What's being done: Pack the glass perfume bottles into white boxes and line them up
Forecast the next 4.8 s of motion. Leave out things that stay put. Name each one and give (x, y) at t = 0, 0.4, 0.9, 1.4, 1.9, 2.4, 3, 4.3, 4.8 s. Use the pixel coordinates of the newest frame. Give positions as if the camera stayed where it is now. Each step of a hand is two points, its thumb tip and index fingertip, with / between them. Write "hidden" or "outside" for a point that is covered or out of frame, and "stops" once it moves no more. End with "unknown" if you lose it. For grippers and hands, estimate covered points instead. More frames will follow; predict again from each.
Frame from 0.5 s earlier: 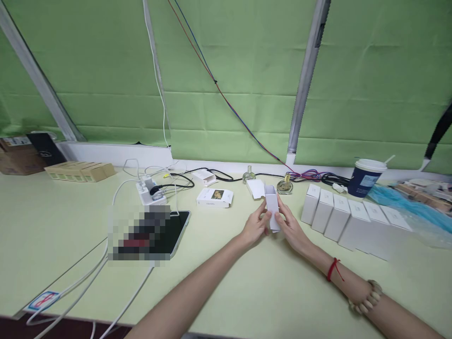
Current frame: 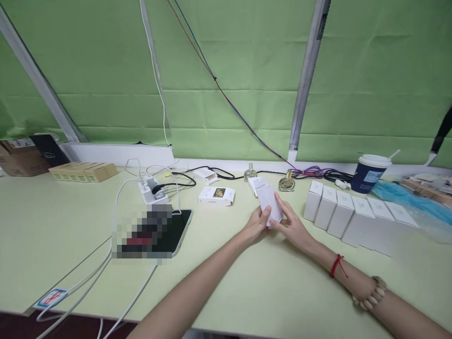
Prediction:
plain white cardboard insert: (270, 205) (271, 204) (280, 206) (280, 206) (287, 205) (291, 206) (290, 206) (238, 169) (232, 178)
white printed perfume box: (217, 195) (217, 195) (217, 195) (217, 195) (217, 195) (217, 195) (217, 196) (225, 205) (225, 209)
left hand: (271, 206)/(278, 209) (279, 212)/(275, 200) (279, 215)/(276, 203) (276, 209)/(274, 200) (280, 212)/(271, 200) (263, 197)/(262, 200) (237, 206)/(227, 189) (208, 182)/(220, 195) (214, 184)/(224, 195)
right hand: (272, 219)/(275, 192) (270, 223)/(275, 194) (271, 225)/(273, 203) (271, 223)/(274, 203) (271, 221)/(281, 203) (276, 216)/(280, 201) (276, 214)/(274, 206) (229, 167)/(236, 166) (221, 181)/(239, 169)

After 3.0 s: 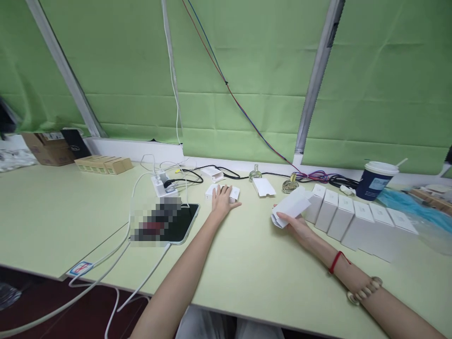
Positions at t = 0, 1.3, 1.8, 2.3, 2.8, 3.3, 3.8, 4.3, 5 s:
plain white cardboard insert: (292, 206) (244, 168) (238, 176) (239, 175) (240, 176) (235, 182) hidden hidden hidden
white printed perfume box: (222, 193) (230, 201) (230, 204) (234, 204) (242, 199) (240, 202) (239, 203) (227, 201) (230, 202)
left hand: (240, 203)/(232, 187) (216, 179)/(226, 192) (220, 181)/(229, 192) (233, 191)/(232, 185) (239, 193)/(238, 188) (227, 190)/(225, 184) (225, 190)/(231, 191) (233, 196)/(238, 195) (236, 196)/(240, 196)
right hand: (278, 212)/(276, 205) (236, 166)/(242, 165) (227, 179)/(245, 168) (226, 184)/(246, 172) (246, 169)/(249, 161) (244, 187)/(240, 186) (243, 181)/(240, 174) (272, 181)/(282, 167) (279, 187)/(291, 173)

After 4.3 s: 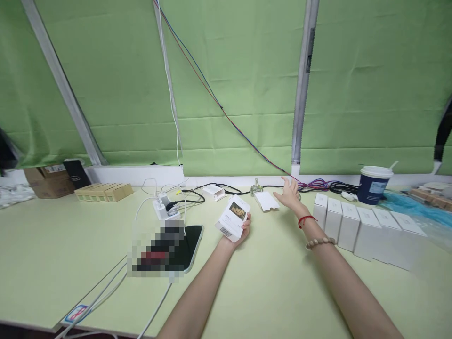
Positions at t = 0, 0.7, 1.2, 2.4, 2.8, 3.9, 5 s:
white printed perfume box: (234, 218) (237, 219) (239, 220) (239, 220) (240, 221) (236, 213) (258, 218)
round glass perfume bottle with gold cap: (293, 196) (289, 196) (285, 197) (272, 213) (269, 218) (271, 223) (256, 192)
left hand: (238, 213)/(243, 211) (241, 213)/(245, 212) (244, 215)/(247, 214) (243, 214)/(247, 211) (244, 213)/(247, 213) (220, 204)/(225, 208) (249, 210)/(249, 205)
right hand: (275, 193)/(283, 178) (283, 198)/(294, 183) (284, 198)/(293, 186) (272, 206)/(272, 203) (276, 211)/(265, 208) (276, 228)/(266, 219) (259, 197)/(253, 187)

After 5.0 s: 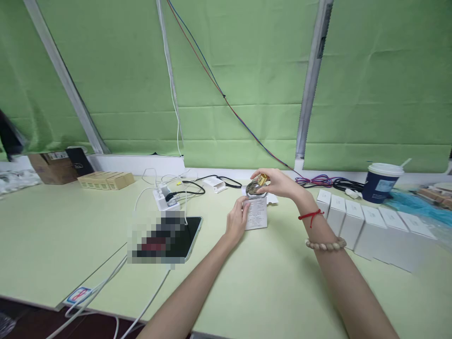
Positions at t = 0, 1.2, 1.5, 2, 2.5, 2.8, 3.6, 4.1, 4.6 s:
round glass perfume bottle with gold cap: (256, 186) (259, 195) (260, 198) (262, 201) (264, 202) (265, 203) hidden hidden hidden
left hand: (248, 204)/(248, 199) (249, 206)/(251, 203) (250, 206)/(253, 202) (251, 207)/(254, 204) (254, 208)/(256, 205) stops
right hand: (258, 191)/(253, 181) (254, 194)/(253, 190) (255, 198)/(255, 196) (254, 197)/(260, 199) (259, 199)/(263, 201) (263, 204)/(264, 201) (266, 203)/(261, 202) stops

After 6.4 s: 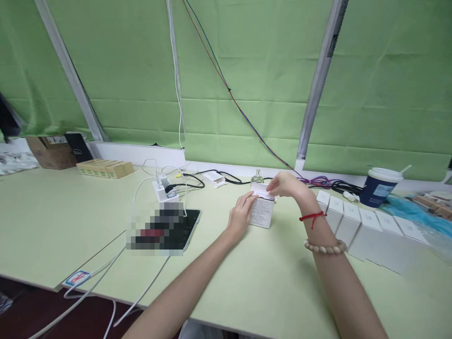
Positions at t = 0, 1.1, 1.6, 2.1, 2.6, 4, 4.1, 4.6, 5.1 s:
left hand: (249, 207)/(258, 196) (253, 205)/(260, 199) (255, 208)/(260, 198) (258, 206)/(263, 200) (258, 208)/(263, 200) (258, 211)/(261, 200) stops
right hand: (274, 196)/(268, 193) (268, 195)/(263, 190) (267, 189)/(269, 190) (263, 197)/(264, 198) (265, 199)/(266, 197) (260, 205)/(262, 197) (260, 204)/(262, 197) (260, 202)/(263, 202) (260, 203)/(263, 202)

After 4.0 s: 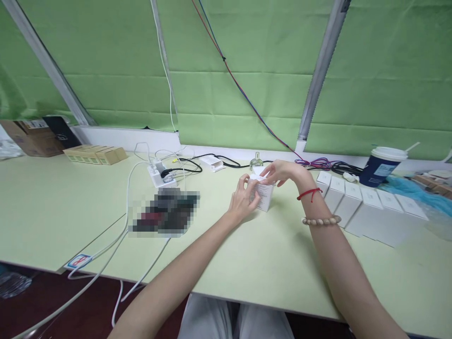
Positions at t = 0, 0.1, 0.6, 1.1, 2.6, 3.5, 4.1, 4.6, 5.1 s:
white printed perfume box: (263, 194) (263, 194) (264, 194) (263, 195) (262, 194) (267, 188) (292, 192) (295, 189) (298, 189)
left hand: (256, 193)/(259, 182) (256, 193)/(258, 183) (257, 195)/(257, 183) (257, 196)/(256, 183) (258, 194)/(258, 182) (257, 196)/(258, 175) (261, 202)/(267, 191) (260, 205)/(267, 194) (260, 205)/(267, 194)
right hand: (258, 187)/(260, 179) (258, 186)/(260, 180) (258, 184)/(261, 184) (259, 185)/(261, 184) (261, 181)/(263, 181) (271, 180)/(262, 174) (291, 174)/(285, 171) (289, 176)/(289, 173) (295, 181)/(294, 174)

